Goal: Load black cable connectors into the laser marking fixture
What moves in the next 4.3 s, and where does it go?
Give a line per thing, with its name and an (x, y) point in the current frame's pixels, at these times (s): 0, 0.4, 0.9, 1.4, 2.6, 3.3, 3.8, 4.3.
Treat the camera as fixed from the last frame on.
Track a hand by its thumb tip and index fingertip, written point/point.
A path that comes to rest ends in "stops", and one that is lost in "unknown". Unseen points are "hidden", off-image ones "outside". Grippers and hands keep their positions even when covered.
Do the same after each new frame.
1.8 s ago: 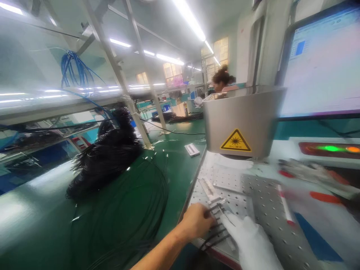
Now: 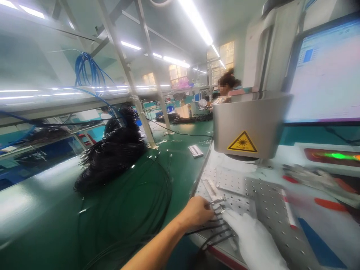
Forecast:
left hand: (210, 217)/(209, 219) (213, 219)/(211, 220) (207, 205)/(205, 203) (203, 209)/(206, 215) (208, 210)/(212, 208) (211, 219)/(215, 224) (215, 225)/(218, 224) (217, 223)/(219, 227)
right hand: (243, 228)/(220, 213) (245, 235)/(220, 214) (238, 230)/(222, 211) (240, 233)/(222, 213) (255, 223)/(236, 203) (234, 199)/(233, 206) (232, 204)/(227, 206) (231, 203)/(226, 206)

